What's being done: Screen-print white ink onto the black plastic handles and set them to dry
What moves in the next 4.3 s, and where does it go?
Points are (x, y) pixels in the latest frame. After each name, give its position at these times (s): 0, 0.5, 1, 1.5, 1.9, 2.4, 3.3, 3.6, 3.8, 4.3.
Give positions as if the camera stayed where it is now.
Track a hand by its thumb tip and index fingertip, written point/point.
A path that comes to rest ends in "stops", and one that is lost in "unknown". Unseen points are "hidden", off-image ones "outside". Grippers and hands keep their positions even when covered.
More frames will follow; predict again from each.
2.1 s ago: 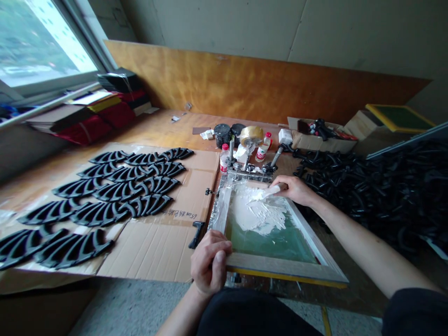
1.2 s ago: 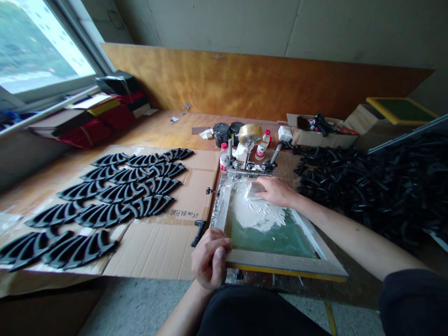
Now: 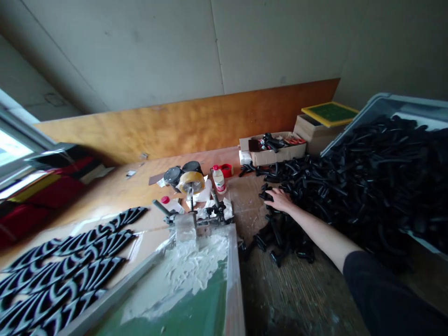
screen printing frame: hidden hidden outside outside outside outside (196, 322) (194, 324) (190, 328) outside
ink-covered squeegee: (186, 231) (186, 231) (186, 231) (186, 231) (186, 231) (186, 231) outside outside outside (174, 231)
black plastic handle: (267, 195) (266, 195) (258, 239) (187, 322) (185, 317) hidden hidden hidden hidden outside
right hand: (265, 202)/(266, 192) (262, 201)/(266, 194) (264, 237)/(260, 230) (196, 316)/(195, 315) (193, 309)/(189, 301) unknown

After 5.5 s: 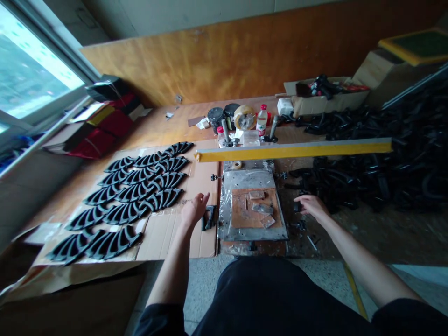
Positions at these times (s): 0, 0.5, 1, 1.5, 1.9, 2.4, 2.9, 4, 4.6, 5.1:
screen printing frame: (280, 149) (280, 149) (280, 149) (280, 149) (280, 149) (267, 202) (263, 201) (275, 170) (277, 147) (277, 147)
ink-covered squeegee: (251, 138) (251, 138) (251, 138) (251, 138) (251, 138) (251, 138) (251, 207) (250, 144) stops
black plastic handle: hidden hidden (312, 203) (262, 201) hidden hidden hidden (257, 204) (199, 213) (193, 225)
right hand: (298, 200)/(296, 200) (333, 186)/(327, 181) (381, 176)/(373, 173) (270, 205)/(258, 200) (248, 216)/(241, 203) (288, 172)/(285, 162) (261, 204)/(254, 207) (285, 167)/(285, 172) (289, 195)/(282, 196) (267, 198)/(259, 196)

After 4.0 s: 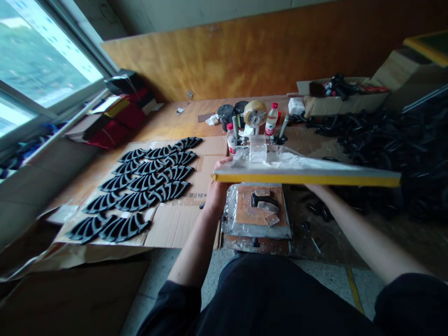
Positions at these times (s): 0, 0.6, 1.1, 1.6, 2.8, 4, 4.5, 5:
screen printing frame: (283, 169) (286, 147) (286, 147) (275, 198) (269, 200) (292, 148) (292, 148) (271, 200)
ink-covered squeegee: (258, 148) (258, 148) (258, 148) (258, 148) (258, 178) (259, 136) stops
black plastic handle: (265, 201) (208, 204) (206, 212) stops
black plastic handle: hidden hidden (264, 200) hidden hidden hidden hidden (196, 216)
black plastic handle: hidden hidden hidden hidden hidden (301, 192) (260, 199) hidden
left hand: (221, 161)/(230, 160) (216, 203)/(221, 212) unknown
right hand: (293, 167)/(293, 172) (295, 196)/(288, 196) (273, 197)/(265, 194) unknown

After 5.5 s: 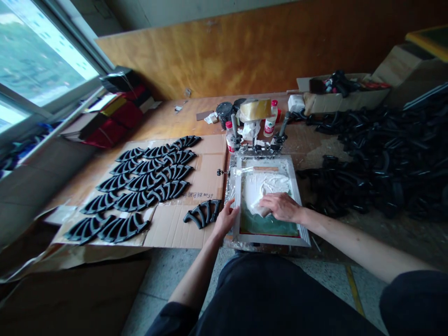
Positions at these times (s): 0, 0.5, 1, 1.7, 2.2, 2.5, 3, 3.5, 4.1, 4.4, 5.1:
screen printing frame: (270, 199) (270, 199) (288, 163) (290, 145) (290, 145) (289, 157) (269, 199) (269, 199) (271, 199) (297, 151) (266, 148)
ink-covered squeegee: (261, 207) (264, 204) (261, 138) (261, 138) (261, 138) (261, 138) (257, 176) (259, 196) (258, 136) stops
black plastic handle: (208, 210) (208, 210) (208, 210) (208, 210) (208, 210) (208, 210) (208, 210) (208, 210) (208, 210) (202, 211) (190, 213)
black plastic handle: hidden hidden (263, 200) (184, 225) (187, 226) stops
black plastic handle: hidden hidden hidden (313, 204) (261, 200) (259, 199) hidden hidden hidden (263, 198) (173, 238)
left hand: (238, 207)/(235, 201) (238, 206)/(235, 200) (217, 161)/(229, 158) (195, 219)/(200, 224) (205, 192)/(207, 201) (215, 156)/(234, 159) (239, 209)/(235, 200) (238, 208)/(236, 201) (228, 193)/(234, 191) (217, 153)/(234, 154) (187, 228)/(194, 232)

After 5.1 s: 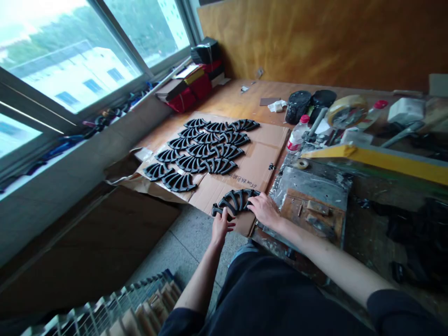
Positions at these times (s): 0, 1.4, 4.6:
screen printing frame: (378, 159) (378, 159) (357, 229)
black plastic handle: (244, 198) (217, 188) (225, 186)
black plastic handle: (236, 199) (213, 184) (219, 185)
black plastic handle: (228, 203) (206, 179) (214, 184)
black plastic handle: (223, 206) (199, 177) (209, 185)
black plastic handle: (218, 211) (193, 178) (206, 186)
left hand: (229, 207)/(231, 213) (215, 197)/(213, 187) (296, 197)/(295, 193)
right hand: (247, 207)/(249, 205) (271, 190)/(270, 188) (393, 215)/(381, 207)

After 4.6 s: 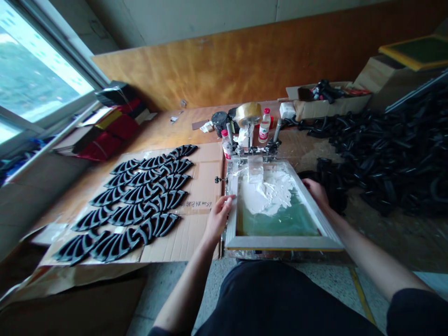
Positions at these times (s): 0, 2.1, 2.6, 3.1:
screen printing frame: (273, 203) (287, 152) (287, 152) (272, 203)
black plastic handle: hidden (289, 179) (262, 204) hidden
right hand: (296, 180)/(291, 177) (292, 188)/(287, 188) (272, 204)/(262, 201) (293, 176)/(287, 175)

